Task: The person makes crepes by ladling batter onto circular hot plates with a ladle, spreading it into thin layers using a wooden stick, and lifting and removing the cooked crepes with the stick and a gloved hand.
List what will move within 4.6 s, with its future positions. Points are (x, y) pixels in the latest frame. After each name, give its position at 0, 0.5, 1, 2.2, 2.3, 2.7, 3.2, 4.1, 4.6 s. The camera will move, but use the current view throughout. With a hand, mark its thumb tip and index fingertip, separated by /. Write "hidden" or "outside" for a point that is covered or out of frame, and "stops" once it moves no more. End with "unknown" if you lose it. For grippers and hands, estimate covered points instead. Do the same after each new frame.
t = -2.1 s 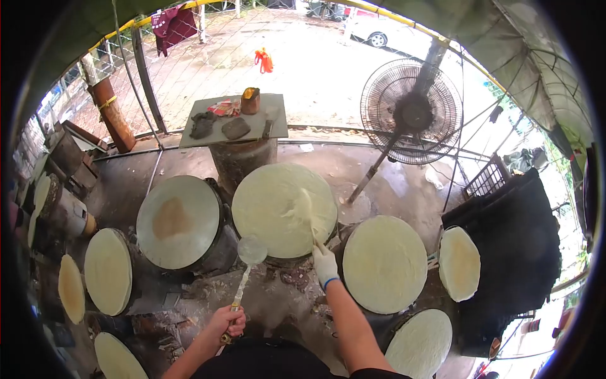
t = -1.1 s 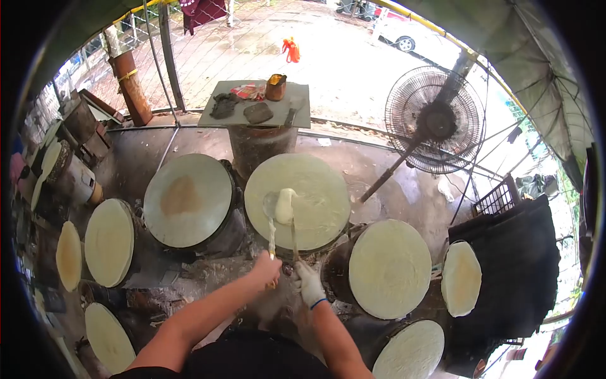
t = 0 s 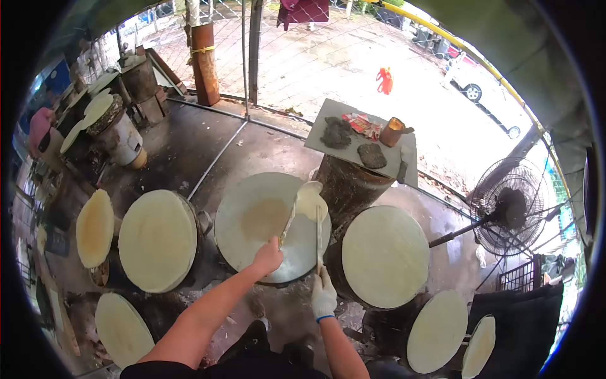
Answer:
long-handled metal ladle: (293, 215) (253, 198) (226, 199) (171, 221) (168, 228) (164, 276) (177, 312) (139, 335) (148, 342)
flat wooden spreading stick: (319, 258) (302, 246) (288, 230) (293, 202) (274, 215) (273, 223) (285, 246) (244, 299) (245, 308)
left hand: (278, 251)/(275, 243) (234, 227)/(234, 218) (200, 227)/(208, 213) (189, 269)/(189, 271) (191, 274)/(190, 276) (197, 311)/(193, 311) (210, 341)/(207, 339) (155, 365)/(155, 361) (163, 372)/(162, 369)
right hand: (319, 276)/(328, 267) (298, 253)/(303, 246) (292, 240)/(293, 236) (294, 209)/(292, 211) (284, 217)/(282, 221) (285, 221)/(286, 225) (300, 244)/(305, 248) (238, 309)/(241, 306) (243, 318)/(246, 315)

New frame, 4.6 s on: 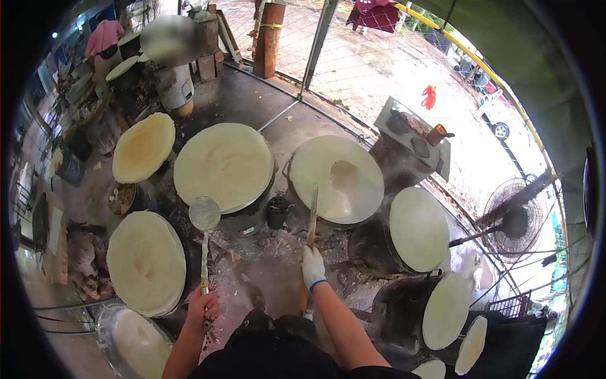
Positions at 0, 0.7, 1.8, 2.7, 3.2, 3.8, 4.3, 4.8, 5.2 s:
long-handled metal ladle: (205, 254) (317, 248) (304, 233) (324, 226) (335, 235) (331, 233) (344, 208) (345, 207) (341, 176)
flat wooden spreading stick: (311, 239) (374, 240) (372, 207) (371, 194) (377, 181) (376, 185) (353, 223) (363, 217) (376, 204)
left hand: (210, 294)/(210, 289) (319, 291)/(321, 287) (303, 273)/(304, 270) (327, 264)/(325, 260) (341, 265)/(338, 264) (335, 260)/(334, 265) (357, 234)/(353, 234) (352, 228)/(348, 230) (344, 201)/(338, 201)
right hand: (308, 247)/(307, 247) (378, 250)/(375, 254) (371, 212)/(368, 210) (379, 201)/(377, 198) (382, 186)/(379, 183) (379, 194)/(375, 191) (361, 235)/(357, 234) (369, 223)/(365, 219) (379, 214)/(375, 211)

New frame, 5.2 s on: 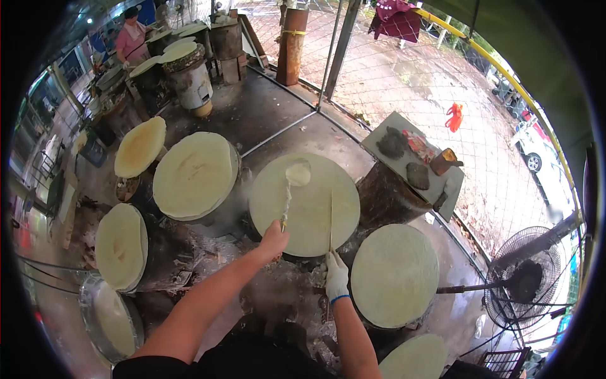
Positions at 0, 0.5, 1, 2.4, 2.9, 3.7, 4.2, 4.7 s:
long-handled metal ladle: (288, 203) (258, 208) (162, 264) (84, 268) (88, 250) (83, 288) (80, 283) (86, 293)
flat wooden spreading stick: (330, 242) (324, 231) (320, 237) (209, 156) (223, 152) (100, 108) (125, 169) (97, 220)
thin round crepe: (120, 247) (120, 247) (120, 247) (176, 173) (193, 177) (129, 146) (136, 148) (138, 150)
thin round crepe: (195, 175) (195, 175) (195, 175) hidden hidden (126, 149) hidden hidden
left hand: (285, 232)/(280, 230) (259, 234)/(256, 238) (168, 286)/(164, 297) (89, 282)/(89, 285) (91, 264)/(93, 264) (89, 298)/(89, 300) (85, 291)/(86, 292) (94, 304)/(95, 303)
right hand: (329, 254)/(330, 248) (324, 239)/(322, 235) (323, 225)/(319, 237) (200, 161)/(205, 163) (215, 162)/(224, 161) (106, 118)/(109, 114) (130, 163)/(130, 160) (98, 221)/(99, 213)

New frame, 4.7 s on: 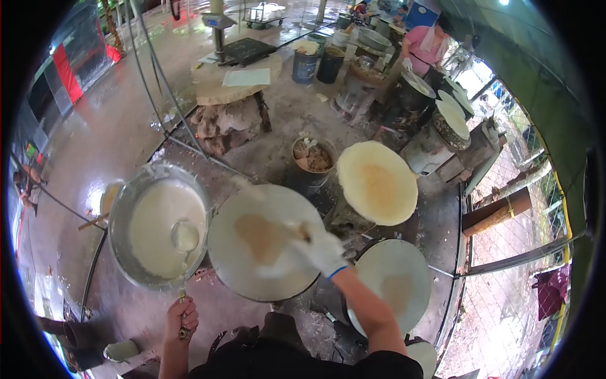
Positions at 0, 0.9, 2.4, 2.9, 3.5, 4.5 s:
long-handled metal ladle: (184, 270) (152, 355) (130, 314) (128, 258) (155, 222) (163, 302)
flat wooden spreading stick: (295, 230) (168, 376) (139, 344) (175, 234) (168, 241) (219, 293)
left hand: (185, 298)/(189, 299) (161, 370)/(166, 372) (143, 335)/(150, 340) (132, 271)/(129, 275) (157, 236)/(156, 239) (158, 311)/(145, 311)
right hand: (298, 240)/(305, 224) (230, 305)/(232, 310) (148, 349)/(145, 334) (179, 243)/(184, 236) (165, 234)/(165, 235) (220, 315)/(230, 301)

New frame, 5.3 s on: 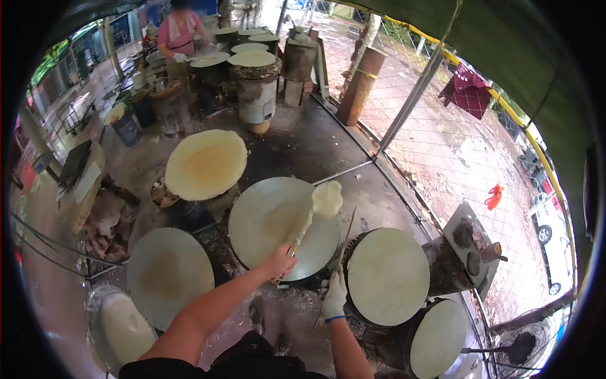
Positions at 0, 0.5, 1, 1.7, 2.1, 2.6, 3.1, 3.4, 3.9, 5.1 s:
long-handled metal ladle: (305, 227) (283, 199) (261, 194) (240, 207) (220, 216) (200, 226) (230, 258) (247, 280) (252, 284) (127, 296)
flat wooden spreading stick: (339, 265) (321, 247) (302, 234) (294, 224) (283, 219) (280, 227) (319, 242) (292, 242) (315, 245) (247, 290)
left hand: (297, 261)/(296, 255) (262, 228)/(263, 221) (235, 223)/(236, 211) (205, 237)/(214, 221) (201, 252)/(201, 238) (212, 264)/(209, 267) (229, 302)/(223, 300) (244, 327)/(240, 323) (247, 328)/(240, 321) (139, 341)/(139, 331)
right hand: (333, 274)/(338, 266) (319, 257)/(320, 252) (299, 246)/(303, 241) (296, 238)/(299, 232) (287, 230)/(292, 225) (293, 234)/(289, 232) (321, 237)/(318, 242) (303, 238)/(300, 242) (324, 252)/(319, 250) (247, 295)/(252, 292)

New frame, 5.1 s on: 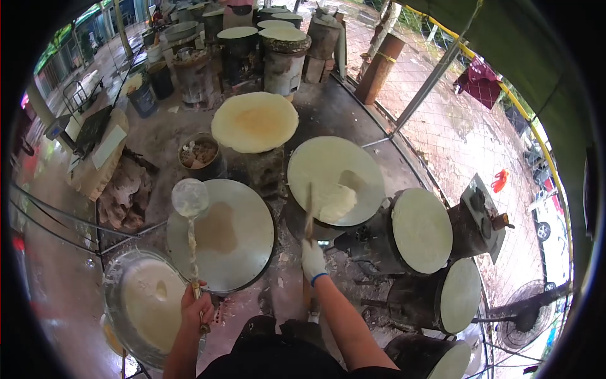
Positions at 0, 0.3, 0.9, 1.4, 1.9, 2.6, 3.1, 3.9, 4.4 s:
long-handled metal ladle: (192, 242) (225, 245) (332, 236) (330, 231) (328, 244) (332, 241) (348, 208) (268, 218) (218, 212)
flat wooden spreading stick: (309, 235) (325, 241) (383, 214) (386, 194) (377, 203) (380, 186) (360, 227) (343, 230) (264, 242)
left hand: (204, 296)/(204, 284) (241, 301)/(237, 287) (344, 289)/(337, 278) (333, 283)/(330, 274) (327, 280)/(327, 275) (337, 266)/(333, 269) (357, 232)/(353, 234) (289, 270)/(287, 271) (213, 251)/(209, 244)
right hand: (310, 239)/(312, 238) (328, 250)/(325, 250) (385, 224)/(383, 227) (387, 204)/(387, 201) (381, 214)/(378, 210) (383, 193)/(379, 189) (367, 234)/(362, 230) (347, 240)/(344, 230) (267, 260)/(273, 250)

